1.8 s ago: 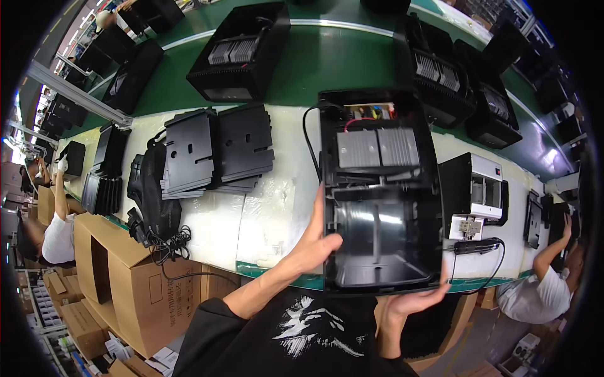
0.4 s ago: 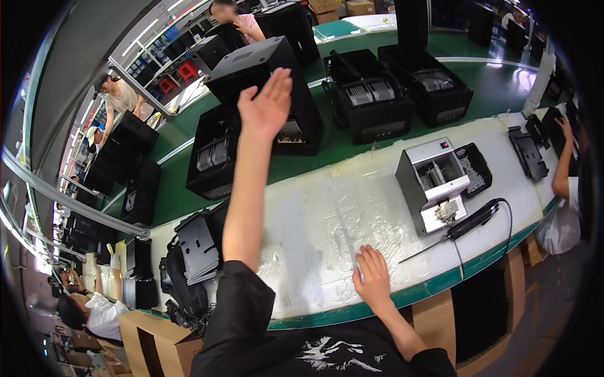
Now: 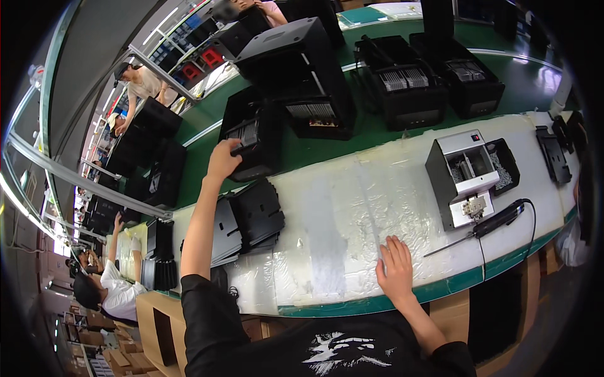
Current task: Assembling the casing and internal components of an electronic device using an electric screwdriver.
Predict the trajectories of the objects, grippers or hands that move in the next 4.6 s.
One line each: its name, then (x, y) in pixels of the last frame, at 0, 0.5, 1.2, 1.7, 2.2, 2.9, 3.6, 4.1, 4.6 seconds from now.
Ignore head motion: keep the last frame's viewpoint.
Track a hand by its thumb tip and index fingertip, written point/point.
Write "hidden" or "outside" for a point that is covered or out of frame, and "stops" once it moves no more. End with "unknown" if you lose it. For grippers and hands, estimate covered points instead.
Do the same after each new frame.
black device casing with heat sinks: (251, 134) (250, 133) (239, 173) (333, 209) (345, 227) (346, 227) (346, 228) (346, 232) (348, 233)
bundled black power cord: hidden hidden hidden (387, 206) (387, 206) (374, 205) (497, 303) (414, 301) (409, 298)
left hand: (239, 155)/(239, 142) (240, 155)/(239, 142) (219, 165)/(222, 136) (335, 294)/(345, 282) (367, 311)/(383, 299) (396, 300)/(394, 285) (386, 283)/(380, 275) (388, 294)/(385, 285) (379, 301)/(382, 293)
right hand: (382, 261)/(384, 247) (381, 258)/(383, 246) (382, 258)/(383, 246) (397, 246)/(385, 236) (428, 166)/(409, 166) (376, 210)/(381, 198) (480, 315)/(505, 299) (403, 301)/(412, 296) (407, 299)/(418, 307)

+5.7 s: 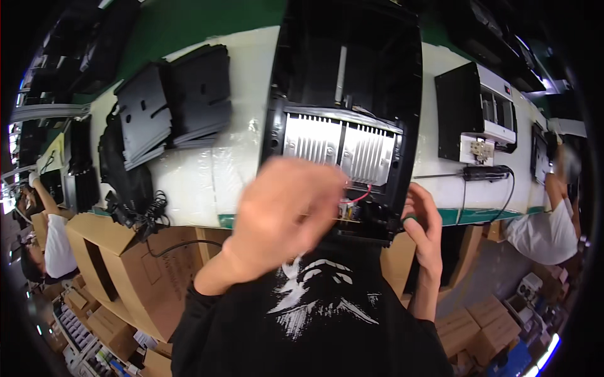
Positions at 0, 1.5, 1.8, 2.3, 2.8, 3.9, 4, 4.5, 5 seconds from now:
black device casing with heat sinks: (343, 121) (347, 91) (347, 91) (345, 122) stops
black plastic divider panel: (143, 108) (300, 116) (394, 62) (370, 39) (342, 54) (326, 90) (325, 100) (334, 104) (370, 82)
black electric screwdriver: (485, 173) (485, 173) (485, 173) (485, 173) (485, 173) (485, 173) (485, 173) (485, 173) (521, 209)
left hand: (324, 188)/(333, 181) (238, 307)/(232, 337) (282, 187)/(243, 166) (279, 132)/(272, 88) (281, 133)/(273, 88) (283, 132)/(270, 86) (283, 134)/(265, 88) (279, 131)/(267, 86) (274, 135)/(267, 91)
right hand: (400, 223)/(406, 185) (357, 123)/(330, 101) (447, 88)/(461, 46) (429, 74)/outside (413, 84)/(403, 11) (375, 99)/(311, 70) (365, 102)/(311, 68) (378, 112)/(365, 99) (477, 127)/(487, 106)

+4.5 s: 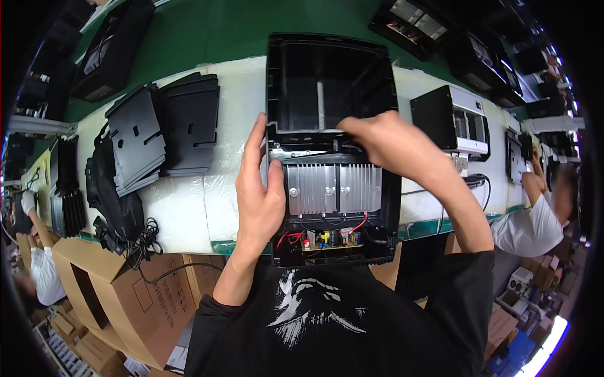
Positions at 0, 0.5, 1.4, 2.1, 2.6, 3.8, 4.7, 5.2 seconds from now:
black device casing with heat sinks: (330, 154) (331, 151) (338, 149) (351, 138) (354, 137) stops
black plastic divider panel: (321, 135) (351, 111) stops
black electric screwdriver: (475, 181) (505, 211) (532, 246) (540, 169) (540, 189) (499, 297) (485, 282) (490, 274)
left hand: (272, 162)/(261, 120) (267, 166)/(262, 125) (275, 222)/(264, 173) (289, 207)/(282, 176) (299, 194)/(306, 172) (294, 193)/(302, 176) (296, 198)/(299, 181) (297, 196)/(299, 180)
right hand: (361, 140)/(349, 129) (451, 148)/(460, 128) (550, 259)/(559, 241) (571, 180)/(545, 153) (574, 190)/(559, 159) (502, 372)/(556, 290) (483, 343)/(538, 256) (488, 337)/(535, 241)

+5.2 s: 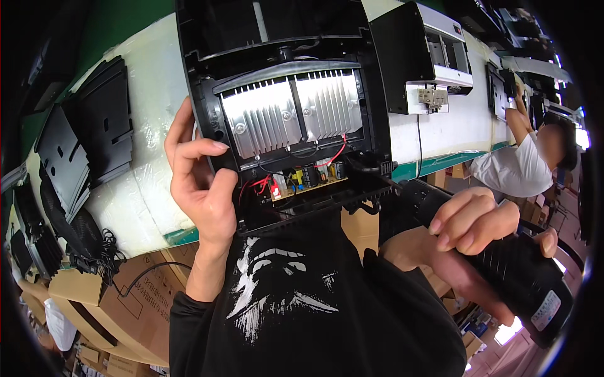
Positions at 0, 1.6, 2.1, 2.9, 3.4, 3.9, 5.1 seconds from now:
black device casing with heat sinks: (285, 83) (284, 74) (278, 77) (274, 88) (267, 87) (264, 88) (246, 82)
black electric screwdriver: (491, 254) (535, 65) (569, 201) (425, 345) (353, 334) (335, 320) (322, 350)
left hand: (226, 171)/(218, 153) (223, 169)/(219, 147) (227, 166)/(226, 142) (234, 162)/(234, 138) (234, 163)/(235, 140) (237, 163)/(239, 139) (241, 157)/(198, 89)

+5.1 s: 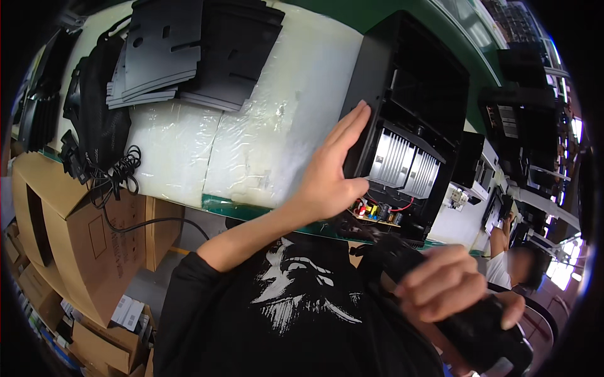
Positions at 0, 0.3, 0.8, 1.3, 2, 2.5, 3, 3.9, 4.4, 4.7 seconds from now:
black device casing with heat sinks: (406, 134) (391, 147) (367, 197) (387, 175) (416, 178) (387, 173) (385, 172) (360, 167) (365, 166) (372, 168)
black plastic divider panel: (417, 115) (404, 130) (367, 199) (372, 173) (414, 184) (399, 186) stops
black electric screwdriver: (445, 302) (491, 328) (486, 318) (496, 292) (531, 199) (526, 292) (514, 297) (493, 251) (490, 248) (492, 246)
bundled black power cord: hidden hidden hidden (294, 168) (324, 121) stops
left hand: (358, 174)/(368, 108) (314, 142)/(358, 86) (359, 102)/(400, 129) (444, 138)/(439, 161) (366, 201)/(382, 138) (315, 223)/(331, 154) (315, 227)/(331, 155) (298, 237)/(299, 168) (301, 238)/(303, 166) (305, 235)/(312, 165)
right hand: (490, 335)/(443, 332) outside/(520, 357) (475, 360)/(504, 333) (490, 331)/(516, 289) (553, 203)/(547, 179) unknown

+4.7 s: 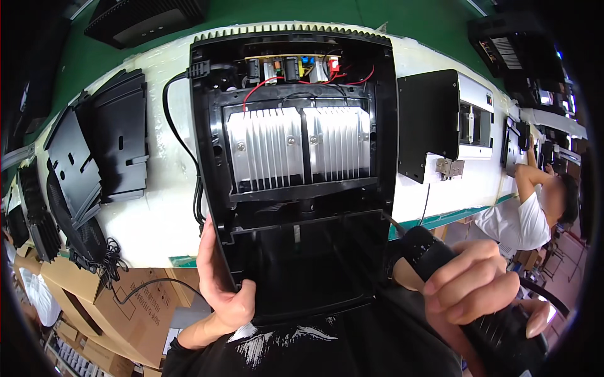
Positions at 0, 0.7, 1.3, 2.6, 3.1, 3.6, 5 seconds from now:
black device casing with heat sinks: (296, 184) (301, 190) (302, 189) (302, 199) (296, 219) (298, 215) (292, 231)
black electric screwdriver: (467, 297) (519, 343) (524, 288) hidden (525, 354) (516, 361) (528, 331)
left hand: (242, 282)/(209, 225) (242, 271)/(211, 211) (242, 274)/(211, 210) (245, 268)/(214, 213) (327, 288)/(340, 280) (325, 286)/(326, 279) (295, 292)/(273, 279)

